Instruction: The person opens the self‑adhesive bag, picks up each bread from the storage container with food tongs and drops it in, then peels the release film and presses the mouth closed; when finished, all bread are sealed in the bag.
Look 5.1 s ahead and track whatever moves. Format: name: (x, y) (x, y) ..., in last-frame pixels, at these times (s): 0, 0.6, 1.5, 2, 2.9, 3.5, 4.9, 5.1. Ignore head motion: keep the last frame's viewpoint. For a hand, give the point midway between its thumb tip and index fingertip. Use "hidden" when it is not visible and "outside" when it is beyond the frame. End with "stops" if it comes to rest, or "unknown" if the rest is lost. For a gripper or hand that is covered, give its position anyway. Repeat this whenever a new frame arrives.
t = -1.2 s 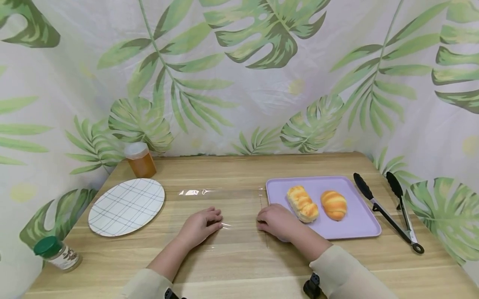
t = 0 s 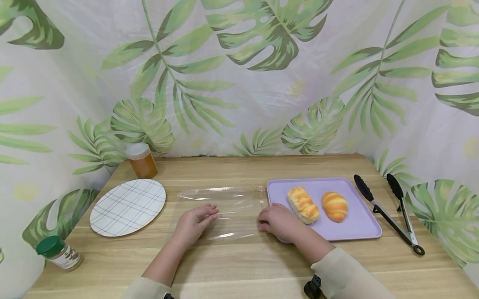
round striped croissant bread: (335, 207) (335, 207) (335, 207) (335, 207) (335, 207) (335, 207) (270, 211) (261, 215)
black and steel food tongs: (392, 214) (392, 214) (391, 210) (394, 210) (365, 237) (360, 240) (316, 222) (303, 219)
right hand: (251, 225) (338, 195) (384, 207) (388, 209) (356, 242) (350, 253) (318, 223) (307, 220)

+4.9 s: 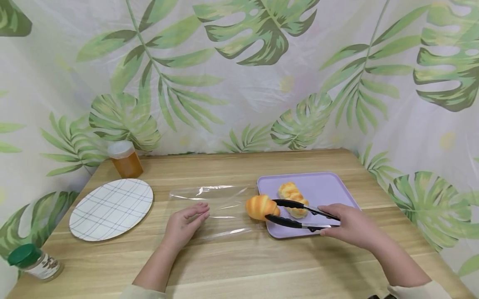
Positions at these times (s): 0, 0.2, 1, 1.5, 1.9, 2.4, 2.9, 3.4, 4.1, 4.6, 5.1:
round striped croissant bread: (262, 208) (252, 212) (217, 219) (207, 223) (203, 224) stops
black and steel food tongs: (308, 218) (296, 216) (258, 215) (248, 217) (241, 218) (239, 219) (243, 219) (253, 220) (298, 212) (324, 221) (325, 227)
right hand: (309, 218) (298, 215) (262, 213) (249, 215) (243, 216) (239, 217) (244, 217) (255, 217) (298, 211) (325, 227) (325, 237)

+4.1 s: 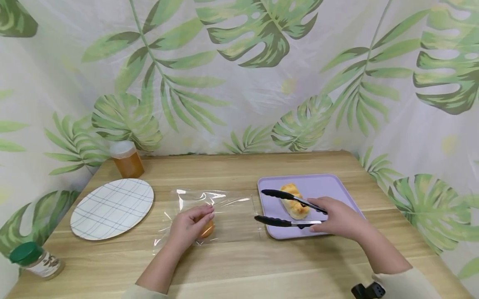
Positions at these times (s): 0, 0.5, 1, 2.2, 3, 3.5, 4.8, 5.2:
oblong golden bread loaf: (294, 201) (294, 201) (294, 201) (275, 211) (274, 204) (260, 208) (226, 206) (227, 207)
black and steel food tongs: (298, 213) (325, 222) (326, 229) (318, 225) (319, 210) (303, 212) (266, 209) (266, 212)
right hand: (298, 212) (326, 228) (325, 238) (322, 230) (324, 214) (306, 213) (270, 210) (270, 213)

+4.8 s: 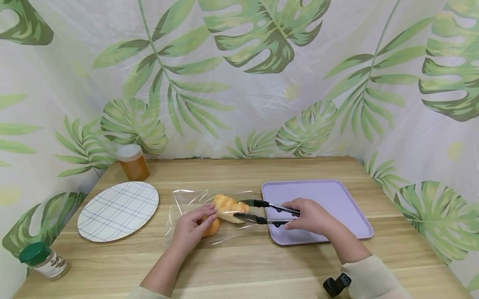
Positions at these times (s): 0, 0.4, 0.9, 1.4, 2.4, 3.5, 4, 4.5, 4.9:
black and steel food tongs: (270, 213) (270, 216) (290, 215) (350, 207) (383, 210) (388, 215) stops
left hand: (208, 213) (211, 213) (210, 214) (211, 213) (211, 213) (210, 213) (208, 212) (209, 212) (209, 191)
right hand: (274, 215) (274, 218) (293, 215) (349, 211) (377, 211) (274, 232) (245, 232) (238, 225) (240, 225)

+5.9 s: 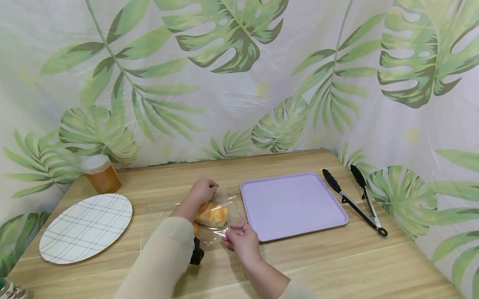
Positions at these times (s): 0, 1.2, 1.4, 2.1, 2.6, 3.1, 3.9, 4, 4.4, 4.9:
clear self-adhesive plastic bag: (200, 223) (212, 200) (212, 198) (211, 197) (212, 206) (211, 205) (208, 206) (209, 206) (211, 209) (211, 209)
round striped croissant bread: (194, 229) (218, 214) (219, 213) (220, 216) (222, 228) (222, 229) stops
oblong golden bread loaf: (212, 215) (212, 189) (213, 188) (211, 192) (211, 209) (210, 209) (209, 210) (210, 210) (204, 219) (204, 219)
thin clear release film strip: hidden hidden hidden hidden hidden hidden (204, 166) (199, 166) (223, 168) (226, 170)
left hand: (209, 187) (168, 175) (165, 173) (155, 175) (156, 188) (155, 183) (154, 180) (155, 180) (155, 181) (159, 183)
right hand: (219, 229) (238, 176) (237, 170) (242, 166) (242, 177) (242, 174) (223, 163) (199, 170) (155, 178) (158, 178)

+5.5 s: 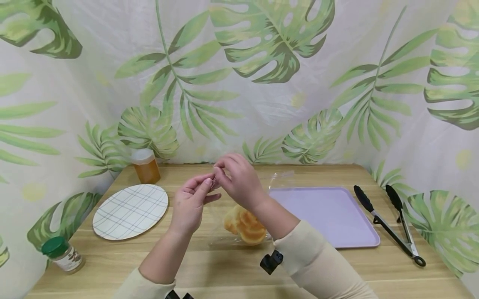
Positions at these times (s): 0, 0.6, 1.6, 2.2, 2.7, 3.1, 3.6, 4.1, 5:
oblong golden bread loaf: (238, 217) (243, 209) stops
thin clear release film strip: (258, 172) (251, 157) (326, 156) (385, 167) (408, 221) (368, 236) hidden hidden hidden
right hand: (209, 167) (252, 150) (350, 149) (393, 161) (428, 199) (355, 231) (300, 254) (286, 261) (272, 179)

